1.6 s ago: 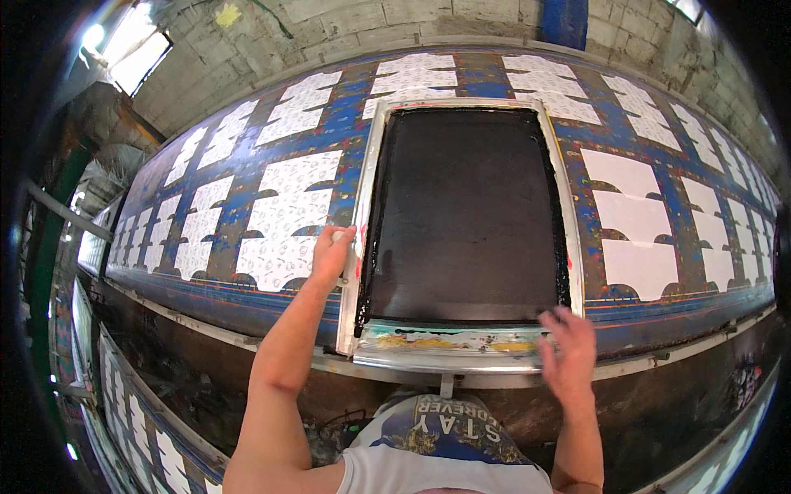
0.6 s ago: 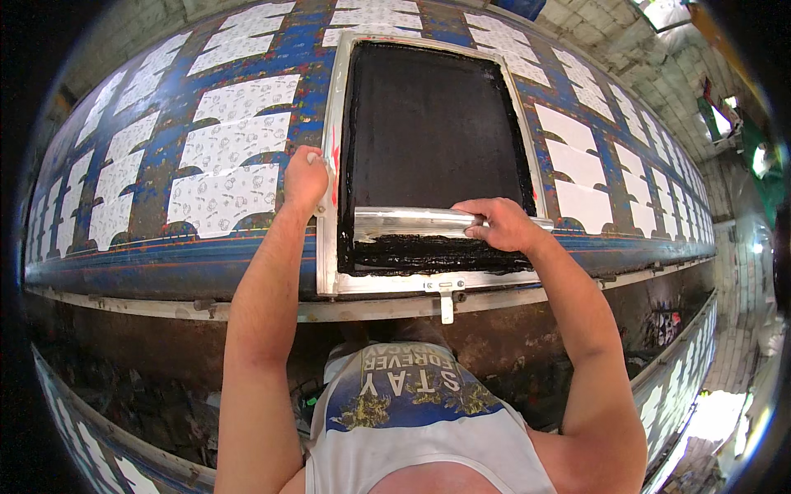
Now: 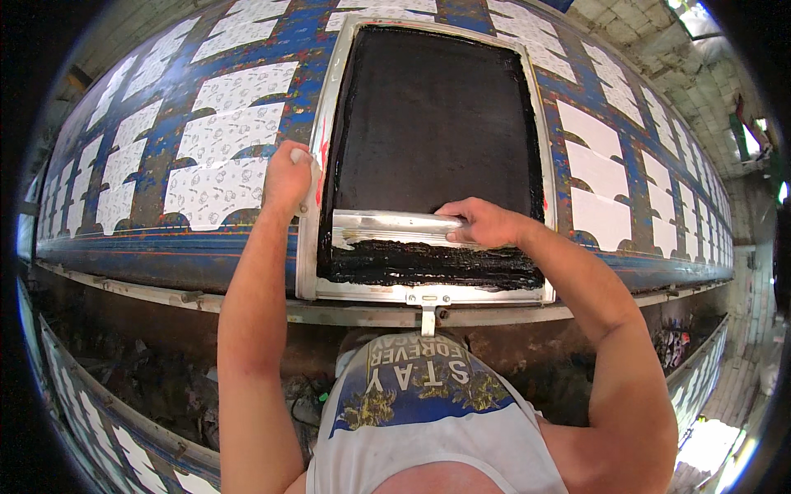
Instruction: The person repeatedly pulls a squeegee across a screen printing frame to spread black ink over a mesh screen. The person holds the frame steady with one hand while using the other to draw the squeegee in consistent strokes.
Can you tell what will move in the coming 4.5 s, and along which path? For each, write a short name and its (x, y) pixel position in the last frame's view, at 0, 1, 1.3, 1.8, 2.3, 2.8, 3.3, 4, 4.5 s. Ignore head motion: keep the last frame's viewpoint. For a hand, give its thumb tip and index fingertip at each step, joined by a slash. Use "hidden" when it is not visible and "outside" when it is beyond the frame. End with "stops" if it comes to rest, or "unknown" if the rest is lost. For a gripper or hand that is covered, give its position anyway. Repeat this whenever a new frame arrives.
aluminum screen printing frame with black mesh: (435, 148) (427, 151) (425, 149) (430, 148) (438, 150) (429, 145) (450, 145) (474, 139) (578, 163)
long metal-handled squeegee: (435, 230) (450, 43) (450, 57) (452, 157) (447, 276) (458, 293) (420, 282) (438, 287) (551, 277)
left hand: (306, 155)/(305, 151) (299, 172)/(300, 168) (296, 170)/(299, 166) (305, 158)/(304, 155) (309, 150)/(308, 143) (290, 150)/(282, 144) (291, 144)/(273, 151) (285, 136)/(286, 152) (442, 126)/(435, 138)
right hand: (446, 240)/(432, 223) (462, 46)/(447, 37) (462, 59)/(450, 56) (470, 163)/(455, 152) (465, 288)/(446, 263) (491, 322)/(488, 302) (538, 269)/(542, 252) (564, 256)/(561, 247) (618, 255)/(616, 249)

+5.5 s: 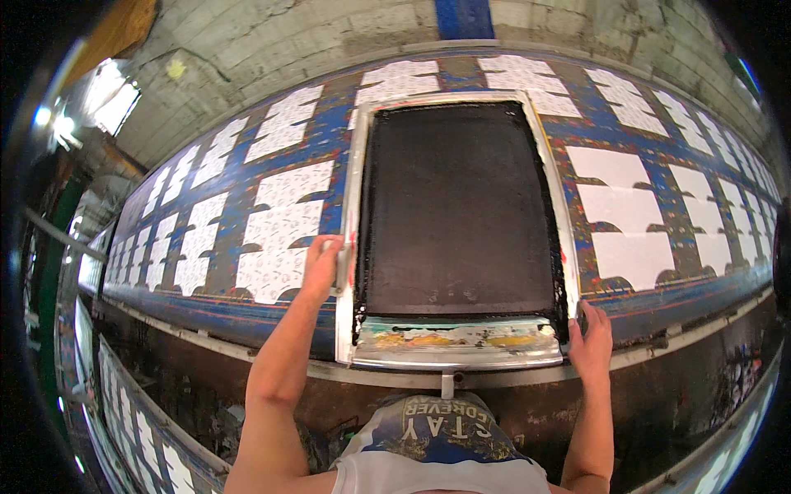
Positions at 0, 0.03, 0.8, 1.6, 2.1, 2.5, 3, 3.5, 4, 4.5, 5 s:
long metal-handled squeegee: (459, 345) (460, 343) (465, 330) (463, 186) (451, 117) (455, 140) (470, 269) (471, 344) (470, 356) (464, 352) (470, 359)
left hand: (339, 240)/(340, 243) (340, 239)/(340, 242) (353, 245)/(352, 236) (346, 254)/(342, 247) (342, 264)/(341, 257) (341, 259)/(341, 252) (344, 248)/(344, 242) (347, 238)/(347, 231) (334, 238)/(332, 236) (333, 234)/(320, 239) (332, 240)/(334, 250)
right hand: (572, 321)/(583, 300) (564, 326)/(574, 303) (492, 345)/(470, 323) (481, 196)/(473, 187) (466, 121)/(454, 118) (469, 143)/(456, 142) (489, 271)/(466, 255) (489, 356)/(469, 334) (527, 358)/(523, 333) (568, 324)/(572, 307) (584, 319)/(581, 310)

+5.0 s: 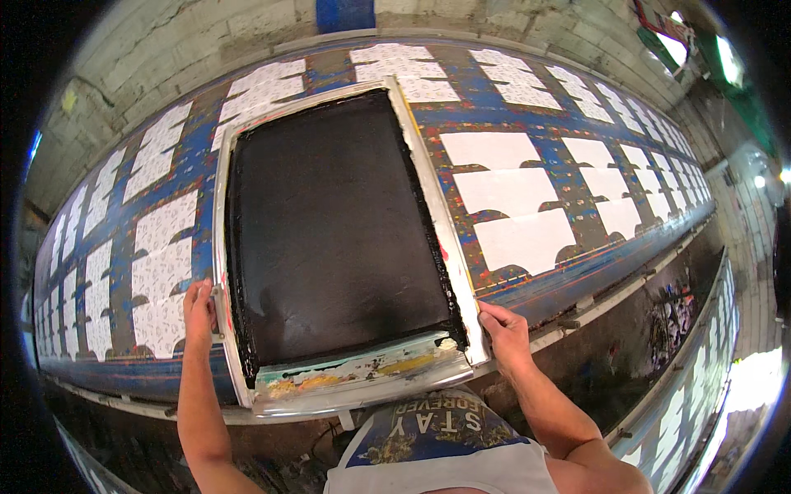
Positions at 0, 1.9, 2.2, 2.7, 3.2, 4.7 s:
aluminum screen printing frame with black mesh: (334, 235) (511, 207) (512, 203) (516, 207) (511, 206) (503, 206)
long metal-handled squeegee: (363, 382) (556, 306) (557, 304) (564, 274) (557, 260) (491, 117)
left hand: (205, 280)/(209, 290) (424, 228)/(416, 236) (420, 225)/(412, 229) (418, 227)/(419, 224) (409, 224)/(415, 228) (420, 244)/(414, 240)
right hand: (479, 316)/(474, 306) (600, 290)/(600, 271) (577, 317)/(570, 299) (573, 279)/(562, 262) (567, 265)/(552, 249) (496, 124)/(485, 109)

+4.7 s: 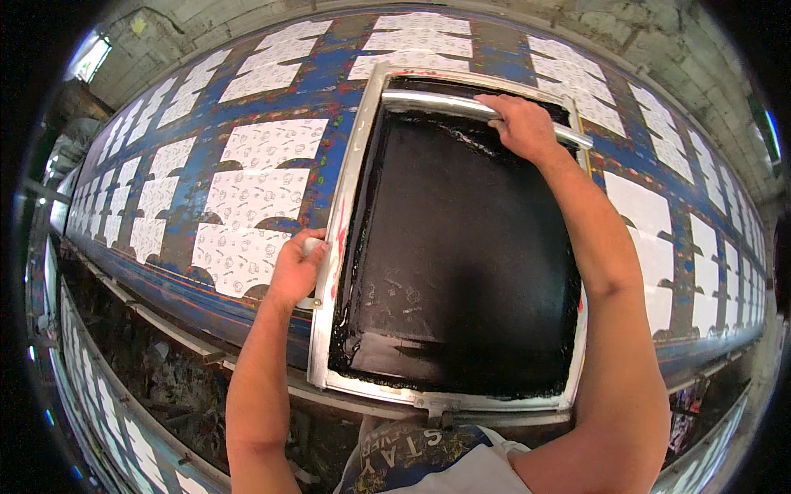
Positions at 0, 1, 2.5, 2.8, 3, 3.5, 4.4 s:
aluminum screen printing frame with black mesh: (462, 232) (469, 239) (483, 235) (489, 237) (494, 235) (574, 247) (658, 269)
long metal-handled squeegee: (489, 112) (486, 221) (439, 374) (450, 389) (453, 393) (530, 389) (624, 376)
left hand: (326, 245)/(329, 237) (329, 235)/(329, 228) (309, 213)/(307, 221) (306, 219)/(313, 231) (304, 220)/(310, 233) (366, 199)/(376, 221) (575, 253)/(562, 262)
right hand: (493, 122)/(479, 99) (509, 235)/(497, 217) (562, 375)/(573, 352) (562, 376)/(570, 353) (571, 380)/(578, 357) (623, 364)/(632, 347) (668, 358)/(671, 344)

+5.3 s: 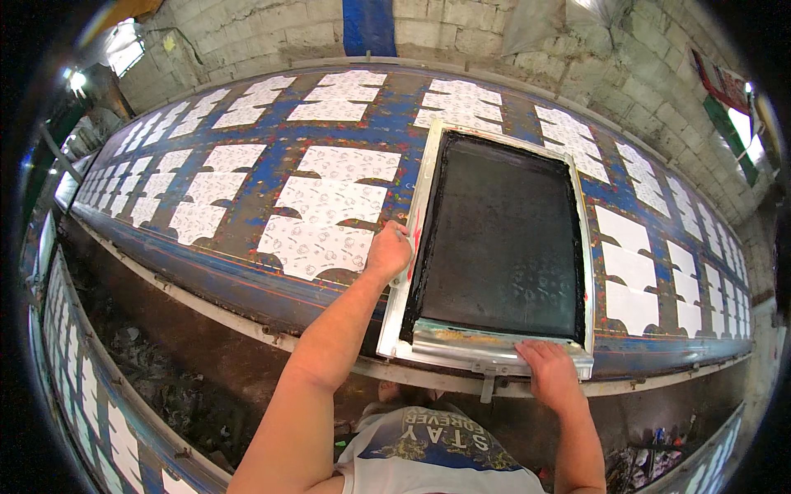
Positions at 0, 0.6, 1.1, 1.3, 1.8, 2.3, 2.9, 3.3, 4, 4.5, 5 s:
aluminum screen printing frame with black mesh: (501, 241) (502, 245) (499, 243) (493, 242) (498, 248) (500, 253) (504, 252) (493, 246) (511, 250) (547, 245) (616, 263)
long metal-handled squeegee: (501, 351) (514, 314) (520, 174) (516, 160) (516, 193) (515, 297) (505, 359) (518, 363) (494, 366) (525, 362) (605, 360)
left hand: (401, 238)/(403, 233) (402, 240)/(400, 235) (393, 247)/(392, 245) (391, 249)/(391, 247) (391, 246)/(391, 245) (397, 236)/(395, 233) (392, 229)/(389, 226) (380, 231)/(372, 227) (380, 236)/(380, 237) (402, 218)/(401, 226) (527, 241)/(519, 245)
right hand: (532, 371)/(520, 348) (527, 328)/(525, 317) (529, 185)/(523, 178) (526, 167)/(519, 162) (526, 198)/(519, 192) (529, 304)/(518, 289) (515, 371)/(506, 350) (541, 367)/(544, 342) (583, 352)/(583, 342) (611, 343)/(609, 333) (651, 346)/(649, 340)

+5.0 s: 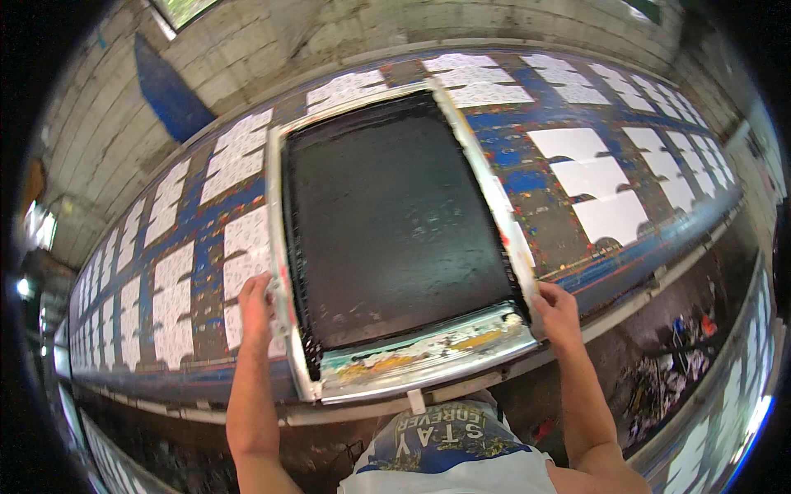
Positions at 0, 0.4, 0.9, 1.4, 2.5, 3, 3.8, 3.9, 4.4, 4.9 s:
aluminum screen printing frame with black mesh: (393, 228) (439, 219) (446, 223) (437, 225) (446, 224) (437, 227) (446, 229) (448, 232) (454, 233) (453, 225)
long metal-handled squeegee: (428, 358) (483, 344) (488, 341) (490, 342) (462, 212) (418, 128) (452, 207) (461, 231) (496, 338) (501, 349)
left hand: (264, 275)/(267, 278) (322, 265)/(326, 271) (336, 263)/(335, 266) (353, 261)/(341, 268) (348, 282)/(337, 273) (345, 291)/(335, 283) (344, 283)/(334, 275) (344, 280)/(334, 273) (346, 271)/(335, 262) (344, 272)/(330, 267)
right hand: (535, 298)/(533, 288) (580, 284)/(577, 273) (584, 283)/(581, 270) (522, 357)/(506, 341) (474, 227)/(468, 216) (427, 130)/(418, 130) (462, 208)/(451, 203) (473, 231)/(458, 226) (511, 339)/(489, 329) (527, 364)/(506, 347)

